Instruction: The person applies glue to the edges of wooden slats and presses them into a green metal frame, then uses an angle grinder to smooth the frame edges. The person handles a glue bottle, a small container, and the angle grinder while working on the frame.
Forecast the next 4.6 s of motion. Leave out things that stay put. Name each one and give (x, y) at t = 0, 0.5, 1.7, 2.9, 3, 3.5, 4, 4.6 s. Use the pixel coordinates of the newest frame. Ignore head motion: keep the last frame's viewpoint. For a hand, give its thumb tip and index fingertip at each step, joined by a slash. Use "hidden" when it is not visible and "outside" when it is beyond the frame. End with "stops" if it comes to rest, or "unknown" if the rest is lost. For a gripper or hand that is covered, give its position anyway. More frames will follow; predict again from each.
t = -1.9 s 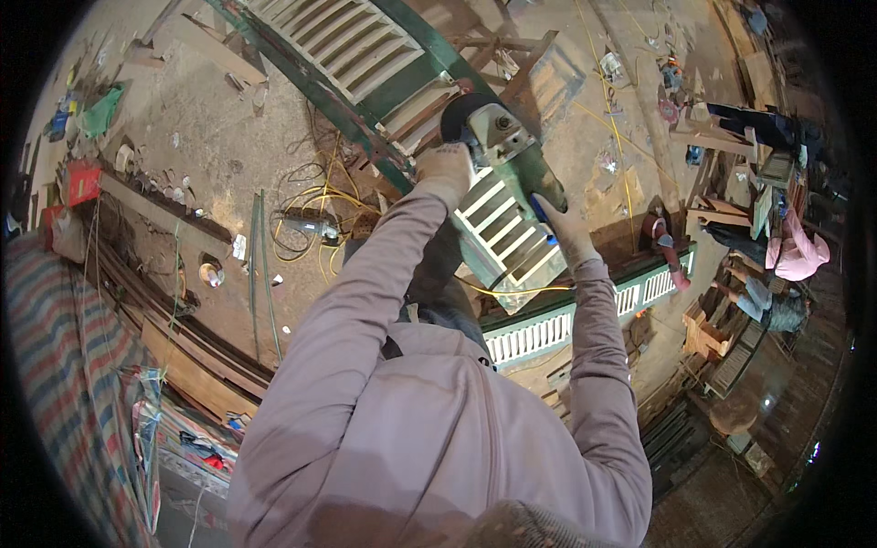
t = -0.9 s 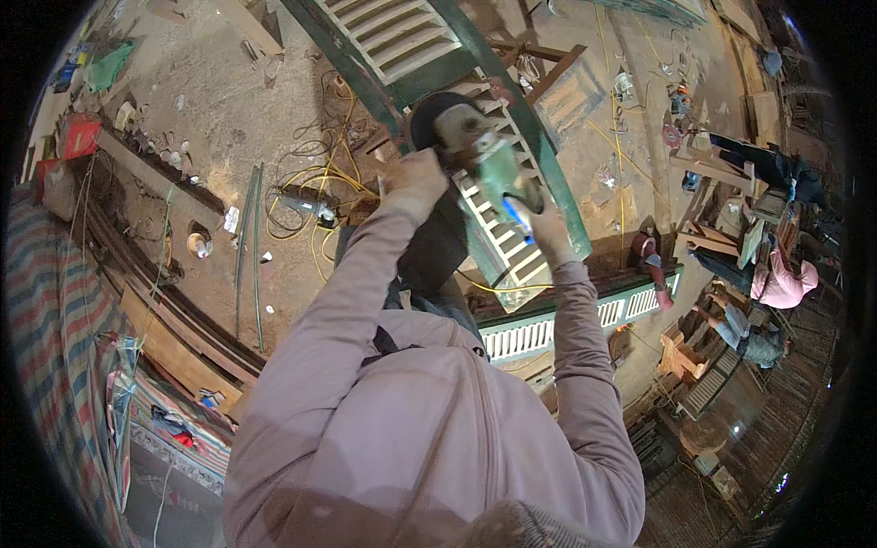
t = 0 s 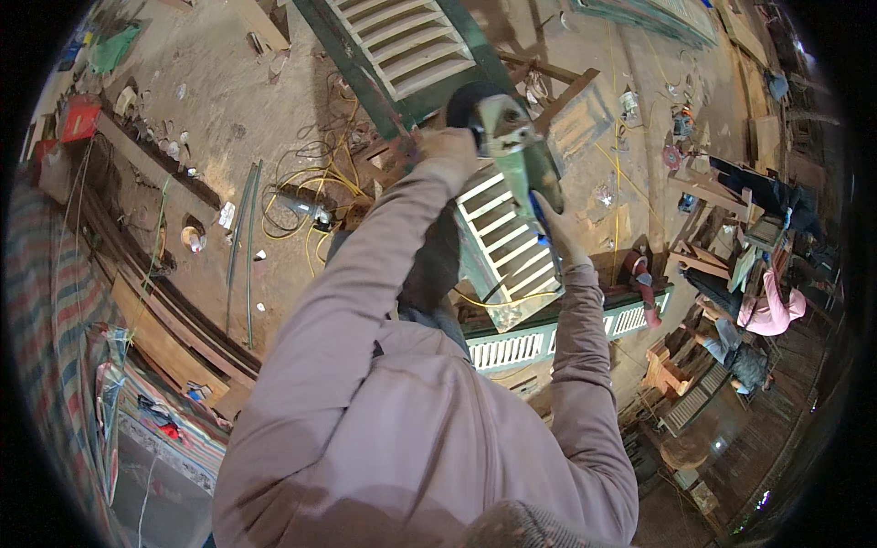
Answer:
green angle grinder: (515, 149) (499, 120) (498, 135) (491, 109) (511, 106) (506, 149) (494, 126) (505, 142)
left hand: (467, 153)/(455, 147) (446, 135)/(437, 131) (449, 147)/(433, 139) (447, 114)/(430, 106) (463, 104)/(451, 97) (456, 150)/(445, 141) (448, 128)/(432, 119) (453, 138)/(440, 127)
right hand: (533, 196)/(548, 191) (525, 170)/(547, 167) (519, 183)/(543, 183) (511, 159)/(534, 164) (527, 154)/(540, 162) (516, 208)/(528, 211) (512, 174)/(529, 177) (514, 191)/(528, 195)

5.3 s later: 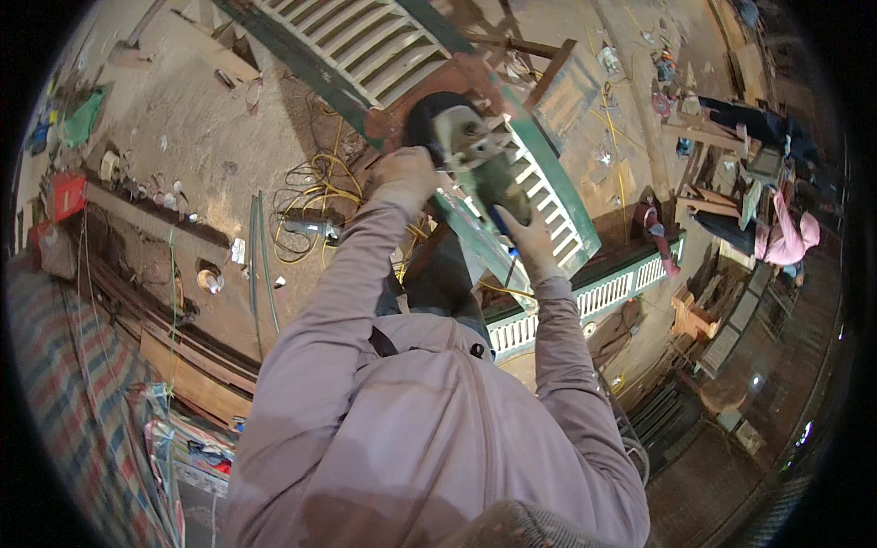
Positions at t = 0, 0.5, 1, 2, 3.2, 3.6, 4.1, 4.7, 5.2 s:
green angle grinder: (478, 156) (521, 158) (522, 204) (547, 197) (514, 164) (543, 171) (529, 141) (462, 188) (563, 201)
left hand: (432, 173)/(406, 163) (478, 161)/(461, 151) (482, 204)/(468, 191) (515, 202)/(496, 186) (476, 175)/(452, 166) (510, 177)/(489, 166) (496, 148)/(482, 140) (430, 209)/(409, 205) (531, 202)/(511, 189)
right hand: (494, 210)/(516, 203) (535, 210)/(543, 208) (523, 259)/(534, 259) (557, 248)/(562, 241) (536, 214)/(552, 207) (558, 224)/(562, 221) (557, 193)/(561, 186) (496, 246)/(525, 220) (572, 247)/(574, 243)

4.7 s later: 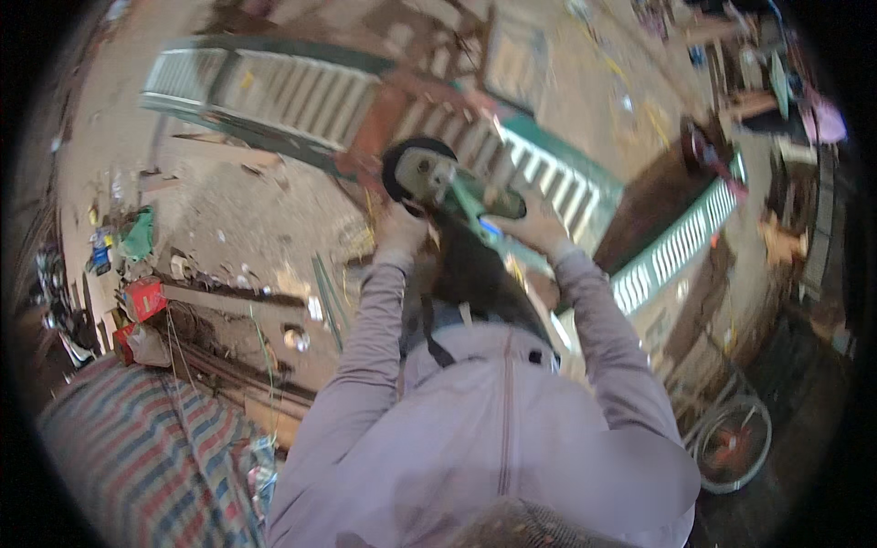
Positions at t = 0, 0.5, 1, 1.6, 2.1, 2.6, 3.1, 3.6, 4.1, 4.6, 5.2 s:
green angle grinder: (445, 184) (557, 156) (507, 188) (568, 156) (553, 149) (508, 131) (567, 163) (428, 88) (485, 103) (580, 178) (621, 217)
left hand: (425, 213)/(409, 216) (523, 171)/(502, 166) (482, 209)/(464, 211) (530, 171)/(517, 167) (516, 165)/(502, 161) (476, 150)/(454, 145) (524, 163)/(513, 156) (401, 106)/(381, 101) (449, 110)/(430, 106) (542, 169)/(525, 166) (591, 202)/(583, 198)
right hand: (491, 226)/(526, 191) (582, 200)/(592, 196) (547, 228)/(575, 204) (593, 203)/(603, 201) (580, 195)/(595, 192) (543, 178)/(560, 173) (575, 215)/(595, 223) (453, 129)/(480, 130) (505, 147)/(536, 159) (584, 227)/(602, 236) (620, 262)/(617, 268)

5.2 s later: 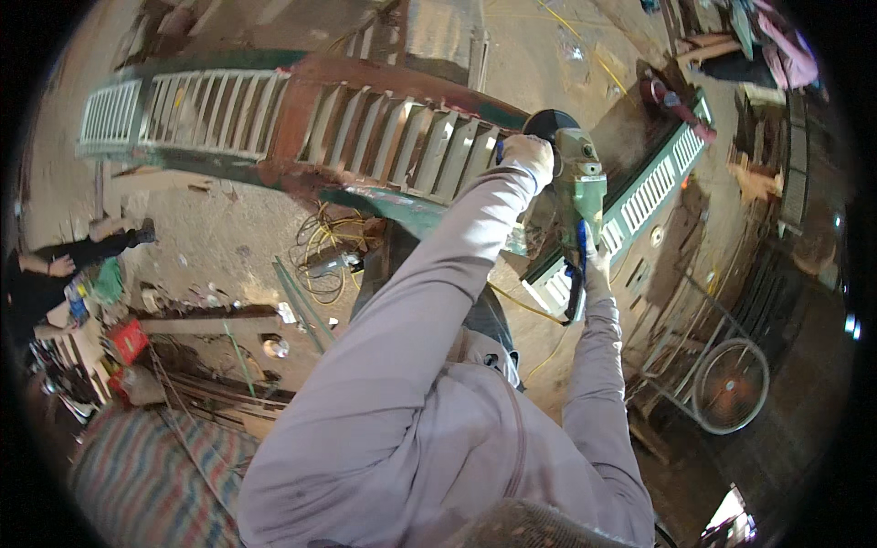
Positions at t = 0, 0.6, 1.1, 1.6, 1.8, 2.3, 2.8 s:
green angle grinder: (578, 177) (459, 145) (427, 177) (512, 220) (510, 215) (415, 199) (460, 205)
left hand: (542, 166)/(533, 162) (419, 176)/(406, 175) (392, 214)/(381, 212) (461, 240)/(458, 234) (457, 232)/(450, 222) (381, 225)/(364, 213) (411, 214)/(395, 207)
right hand: (583, 226)/(583, 230) (498, 189)/(511, 174) (473, 224)/(494, 204) (531, 270)/(558, 255) (526, 266)/(553, 249) (445, 255)/(461, 237) (481, 294)/(511, 250)

